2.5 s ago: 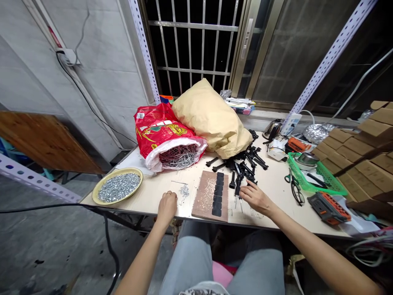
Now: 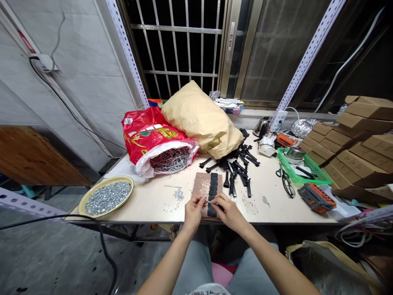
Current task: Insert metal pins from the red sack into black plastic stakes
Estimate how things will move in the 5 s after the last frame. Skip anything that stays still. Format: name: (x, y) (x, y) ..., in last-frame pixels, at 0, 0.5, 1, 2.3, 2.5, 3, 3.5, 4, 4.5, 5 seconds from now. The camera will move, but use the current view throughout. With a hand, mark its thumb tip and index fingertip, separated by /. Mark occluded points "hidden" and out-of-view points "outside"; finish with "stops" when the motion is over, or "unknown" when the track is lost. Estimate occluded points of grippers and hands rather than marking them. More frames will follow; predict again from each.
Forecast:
black plastic stake with metal pin: (213, 205) (218, 197) (216, 207) hidden hidden hidden hidden hidden hidden hidden
black plastic stake with metal pin: (231, 187) (231, 187) (231, 187) (231, 187) (231, 187) (212, 199) (207, 198) (208, 200) stops
left hand: (205, 198)/(205, 197) (194, 194)/(193, 191) (189, 194)/(189, 191) (170, 201)/(171, 200) (180, 201)/(182, 201) (189, 194)/(186, 194) (194, 193)/(189, 192) (197, 195)/(189, 191) (201, 196)/(198, 193) (200, 196)/(195, 192)
right hand: (214, 204)/(211, 205) (219, 199)/(218, 202) (219, 204)/(218, 208) (237, 202)/(237, 205) (238, 197)/(235, 200) (210, 199)/(208, 199) (204, 198)/(206, 202) (205, 200)/(207, 203) (209, 201)/(210, 205) (209, 201)/(210, 205)

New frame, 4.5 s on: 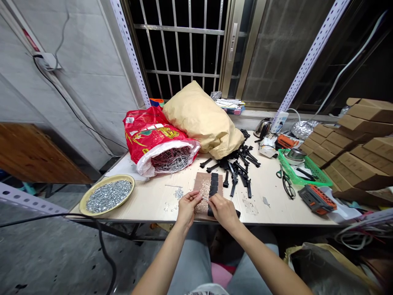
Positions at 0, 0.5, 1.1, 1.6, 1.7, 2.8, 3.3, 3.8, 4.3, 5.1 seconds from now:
black plastic stake with metal pin: (210, 202) (210, 202) (211, 203) (212, 203) (212, 203) (214, 205) (220, 206) (223, 187) (220, 199) (222, 201)
left hand: (202, 196)/(198, 192) (201, 196)/(196, 192) (203, 197)/(198, 191) (203, 197)/(201, 192) (204, 198)/(202, 193) (208, 200)/(208, 201) (210, 202)/(212, 202) (199, 197)/(199, 193) (195, 194)/(195, 193) (204, 200)/(203, 196)
right hand: (209, 201)/(211, 205) (210, 201)/(211, 204) (212, 202)/(212, 206) (213, 203)/(213, 206) (213, 203)/(213, 207) (213, 204)/(215, 214) (221, 209)/(216, 208) (222, 189)/(221, 192) (220, 199)/(218, 201) (220, 201)/(217, 203)

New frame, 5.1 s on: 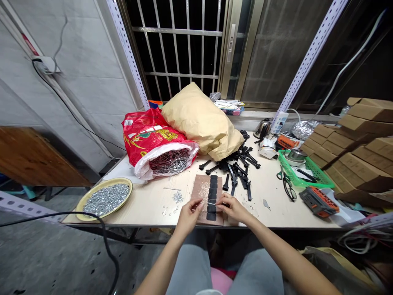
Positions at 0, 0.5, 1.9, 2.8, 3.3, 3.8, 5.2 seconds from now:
black plastic stake with metal pin: (221, 205) (339, 291) hidden hidden hidden hidden hidden
black plastic stake with metal pin: (233, 188) (233, 188) (217, 199) (210, 200) (210, 200) (210, 202) (212, 203)
left hand: (202, 204)/(203, 200) (196, 199)/(195, 197) (180, 195)/(182, 192) (198, 192)/(195, 188) (201, 195)/(196, 187) (203, 198)/(199, 188) (206, 201)/(203, 188)
right hand: (220, 205)/(217, 207) (326, 280)/(325, 283) (220, 200)/(212, 197) (209, 200)/(206, 199) (209, 199)/(209, 202) (210, 201)/(211, 207) (212, 203)/(214, 207)

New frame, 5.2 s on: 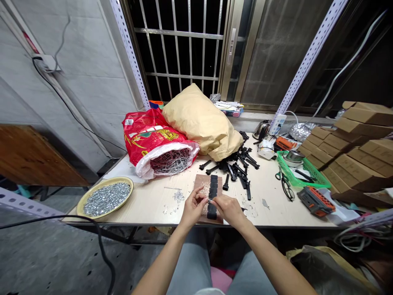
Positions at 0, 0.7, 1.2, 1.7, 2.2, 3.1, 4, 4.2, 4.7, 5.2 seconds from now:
black plastic stake with metal pin: (213, 202) (214, 202) (215, 203) (216, 204) (217, 205) (221, 206) (221, 194) (221, 211) (223, 215) outside
left hand: (207, 199)/(203, 187) (208, 201)/(207, 191) (209, 201)/(210, 201) (209, 201)/(210, 204) (209, 203)/(211, 203) (208, 201)/(210, 202) (197, 198)/(196, 194) (196, 198)/(195, 194) (197, 198)/(196, 195) (205, 198)/(204, 195)
right hand: (213, 202)/(214, 206) (214, 203)/(215, 206) (214, 203)/(214, 207) (215, 205)/(214, 206) (215, 205)/(216, 208) (215, 211)/(215, 204) (223, 202)/(218, 202) (222, 206)/(219, 207) (223, 213)/(220, 214) outside

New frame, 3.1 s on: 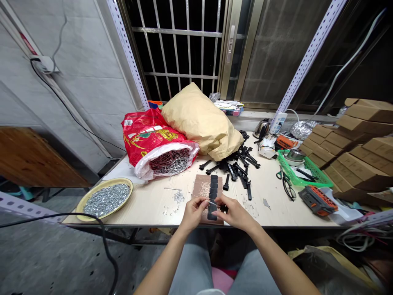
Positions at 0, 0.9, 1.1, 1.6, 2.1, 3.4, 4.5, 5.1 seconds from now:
black plastic stake with metal pin: (221, 207) (221, 195) (222, 212) (224, 216) outside hidden hidden hidden
handful of metal pins: hidden hidden hidden hidden hidden (168, 165) (175, 183) (171, 181)
bunch of black plastic stakes: hidden hidden hidden hidden hidden (242, 180) (246, 183) (245, 192)
left hand: (208, 202)/(210, 203) (197, 199)/(196, 195) (196, 199)/(195, 195) (197, 199)/(196, 195) (205, 199)/(204, 196) (173, 165)/(171, 159) (171, 186)/(177, 182) (218, 191)/(218, 188)
right hand: (215, 212)/(215, 205) (223, 202)/(219, 203) (223, 206)/(219, 208) (224, 214)/(221, 215) outside (231, 194)/(230, 196) (240, 177)/(245, 171) (239, 184)/(239, 182)

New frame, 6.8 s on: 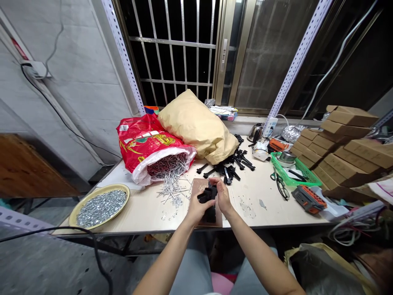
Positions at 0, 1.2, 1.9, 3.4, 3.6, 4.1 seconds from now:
bunch of black plastic stakes: (208, 195) (163, 199) (167, 194) (168, 209) (173, 212) (172, 212)
black plastic stake: (209, 173) (205, 174) (178, 189) hidden hidden hidden
metal pin: hidden hidden hidden (178, 192) (177, 197) (177, 200)
left hand: (215, 201)/(212, 193) (175, 200)/(173, 195) (173, 194)/(172, 190) (176, 212)/(172, 201) (178, 215)/(175, 202) (179, 214)/(175, 203)
right hand: (219, 182)/(210, 181) (205, 171)/(202, 171) (182, 194)/(180, 187) (183, 189)/(186, 196) (185, 195)/(184, 202) (177, 198)/(178, 201)

